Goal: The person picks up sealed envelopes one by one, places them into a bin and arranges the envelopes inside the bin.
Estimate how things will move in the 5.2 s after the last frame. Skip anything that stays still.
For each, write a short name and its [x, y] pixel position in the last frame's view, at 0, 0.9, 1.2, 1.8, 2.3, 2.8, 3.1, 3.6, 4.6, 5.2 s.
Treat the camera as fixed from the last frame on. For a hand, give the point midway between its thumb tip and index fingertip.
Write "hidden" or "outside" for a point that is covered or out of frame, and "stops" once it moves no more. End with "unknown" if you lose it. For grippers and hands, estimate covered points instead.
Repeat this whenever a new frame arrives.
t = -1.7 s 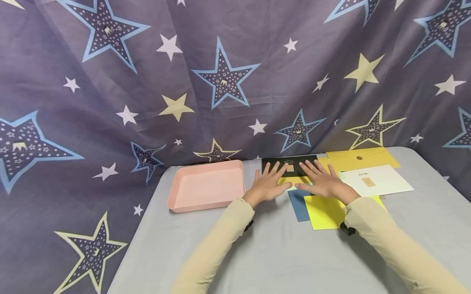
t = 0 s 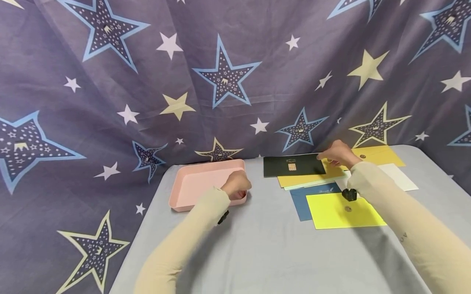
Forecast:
pink plastic tray: [208, 185] [231, 195] [233, 195] [233, 195] [233, 195] [233, 196] [234, 195] [236, 195] stops
dark green envelope: [294, 165] [294, 165] [294, 165] [294, 165] [295, 164] [295, 161] [296, 160] [302, 143] [280, 146] [268, 169]
left hand: [240, 187] [265, 198] [266, 200] [245, 185] [199, 178] [191, 189] [189, 190] [191, 191] [192, 192] [195, 189]
right hand: [315, 158] [312, 162] [311, 164] [313, 162] [313, 162] [312, 162] [316, 158] [325, 141] [314, 144] [295, 161]

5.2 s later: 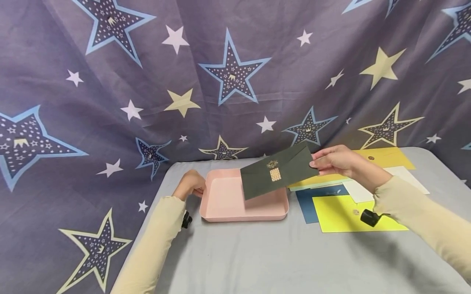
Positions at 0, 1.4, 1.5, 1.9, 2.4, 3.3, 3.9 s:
dark green envelope: [277, 171] [268, 187] [267, 187] [261, 188] [256, 189] [249, 192] [245, 193]
right hand: [303, 162] [289, 173] [288, 174] [283, 177] [278, 180] [272, 186] [268, 186]

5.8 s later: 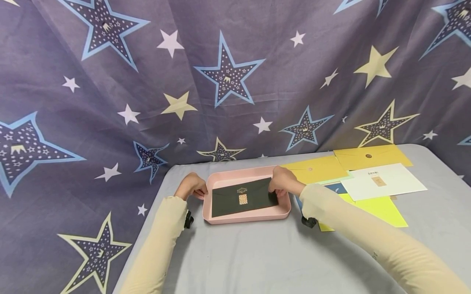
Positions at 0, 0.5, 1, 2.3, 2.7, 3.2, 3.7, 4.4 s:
right hand: [267, 188] [267, 187] [274, 174] [325, 160] [324, 164] [324, 166] [323, 169] [326, 166]

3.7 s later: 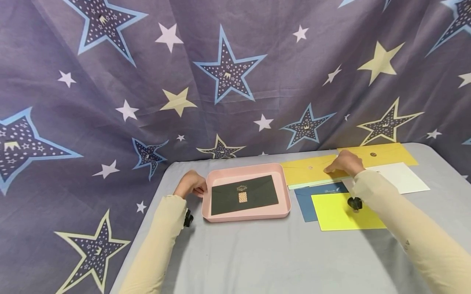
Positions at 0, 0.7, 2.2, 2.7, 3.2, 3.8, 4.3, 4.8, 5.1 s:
golden yellow envelope with pale seal: [313, 169] [312, 169] [325, 174] [327, 176] [327, 178] [328, 179] [330, 174] [331, 169] [324, 167]
right hand: [324, 168] [328, 164] [349, 173] [351, 175] stops

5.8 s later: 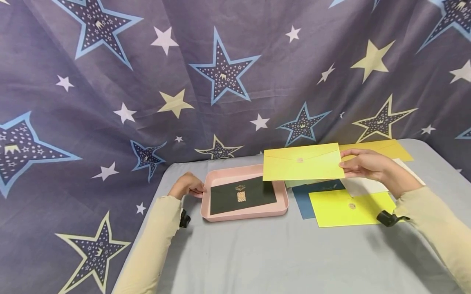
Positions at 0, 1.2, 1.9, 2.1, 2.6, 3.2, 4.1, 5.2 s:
golden yellow envelope with pale seal: [302, 163] [275, 175] [267, 178] [264, 179] [257, 180] [249, 182] [243, 185] [241, 188]
right hand: [330, 162] [295, 167] [287, 169] [284, 170] [277, 172] [270, 174] [265, 179] [265, 184]

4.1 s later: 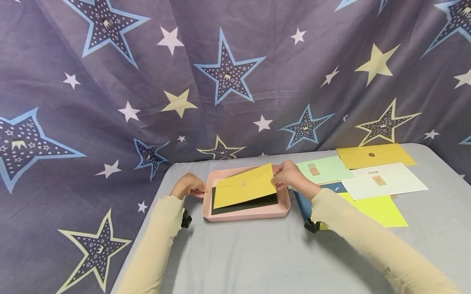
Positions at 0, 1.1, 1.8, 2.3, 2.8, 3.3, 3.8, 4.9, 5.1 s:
right hand: [267, 180] [267, 186] [268, 188] [268, 186] [269, 179] [295, 164] [316, 165] [333, 168] [334, 168]

